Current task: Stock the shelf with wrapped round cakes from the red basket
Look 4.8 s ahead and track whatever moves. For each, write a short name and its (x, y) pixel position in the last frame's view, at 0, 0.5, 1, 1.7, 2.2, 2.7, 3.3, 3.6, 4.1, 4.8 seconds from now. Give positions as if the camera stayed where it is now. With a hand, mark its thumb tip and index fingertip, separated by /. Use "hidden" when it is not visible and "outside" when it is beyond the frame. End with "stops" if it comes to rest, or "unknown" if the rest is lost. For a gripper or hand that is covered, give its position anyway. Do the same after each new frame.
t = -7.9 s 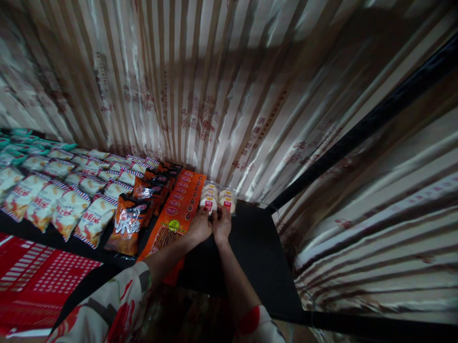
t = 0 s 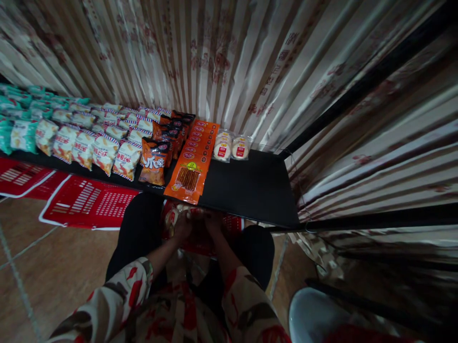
wrapped round cake with red label: hidden (199, 215) (201, 222) (207, 218) (215, 206) (222, 198) (224, 189) (223, 182) (223, 169) (224, 158)
left hand: (188, 219)/(188, 211) (193, 220)/(194, 210) (195, 223)/(192, 220) (199, 218)/(200, 214) (207, 208)/(207, 205) (211, 204)/(214, 196) (216, 195)/(216, 186) (218, 190)/(218, 182) (221, 183)/(221, 171) (223, 173)/(224, 162)
right hand: (207, 215)/(203, 214) (209, 218)/(203, 217) (212, 219)/(206, 218) (217, 215)/(217, 212) (224, 209)/(223, 202) (232, 199)/(231, 195) (232, 191)/(231, 188) (231, 185)/(231, 183) (231, 172)/(231, 169) (231, 161)/(231, 157)

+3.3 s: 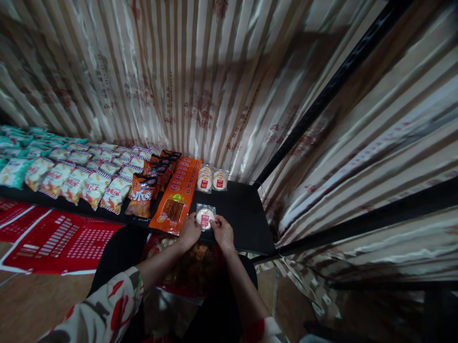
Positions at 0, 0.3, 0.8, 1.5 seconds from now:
wrapped round cake with red label: (205, 218) (205, 211) (205, 200) (205, 190)
left hand: (198, 225)/(198, 215) (200, 219)/(200, 211) (202, 212)/(203, 201) (204, 203)/(206, 193)
right hand: (212, 220)/(212, 217) (212, 214)/(212, 212) (211, 202)/(211, 200) (211, 192)/(212, 188)

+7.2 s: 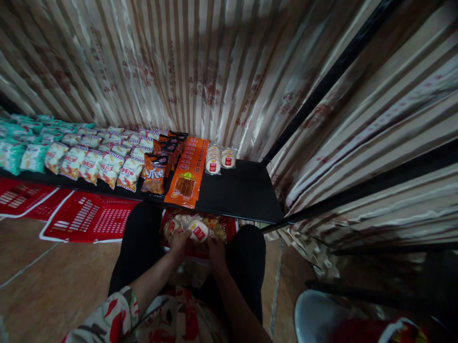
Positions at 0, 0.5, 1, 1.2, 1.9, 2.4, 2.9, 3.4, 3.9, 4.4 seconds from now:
wrapped round cake with red label: (198, 231) (204, 235) (210, 228) (213, 224) (223, 204) (227, 193) (231, 183) (234, 175) (235, 169) (232, 166)
right hand: (207, 236)/(206, 237) (213, 236)/(211, 233) (218, 228)/(215, 227) (220, 225)/(218, 223) (231, 206)/(229, 204) (233, 195)/(232, 194) (238, 186)/(237, 185) (239, 179)/(239, 178) (240, 173)/(239, 172) (238, 169)/(237, 168)

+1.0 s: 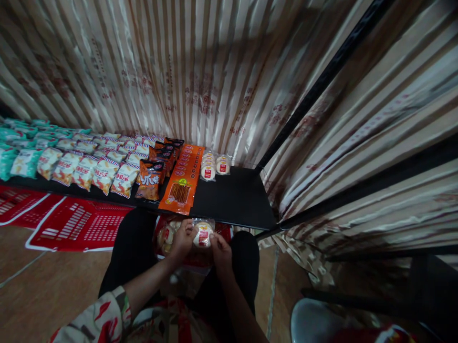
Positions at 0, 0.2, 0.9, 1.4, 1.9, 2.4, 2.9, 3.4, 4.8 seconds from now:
wrapped round cake with red label: (203, 234) (206, 231) (216, 211) (220, 199) (225, 189) (228, 182) (228, 176) (226, 172) (225, 172)
left hand: (198, 228)/(194, 222) (200, 228)/(197, 223) (205, 210)/(209, 205) (209, 199)/(211, 194) (215, 192)/(219, 189) (221, 189)/(224, 182) (225, 188)/(228, 178) (224, 184)/(223, 175) (225, 187)/(228, 179)
right hand: (211, 235)/(208, 233) (214, 232)/(212, 230) (224, 213)/(222, 210) (226, 202)/(226, 200) (231, 193)/(230, 191) (233, 185)/(233, 184) (234, 179)/(233, 179) stops

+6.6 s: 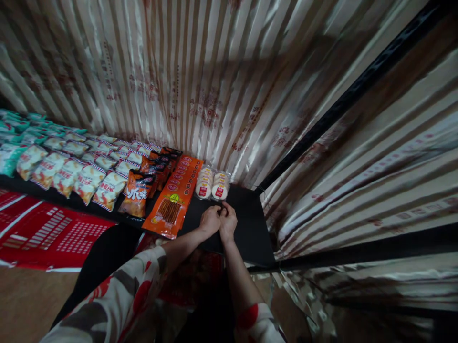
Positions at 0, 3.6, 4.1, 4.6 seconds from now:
right hand: (225, 210)/(222, 203) (166, 278)/(165, 279) (177, 262)/(174, 262) (184, 262)/(179, 265)

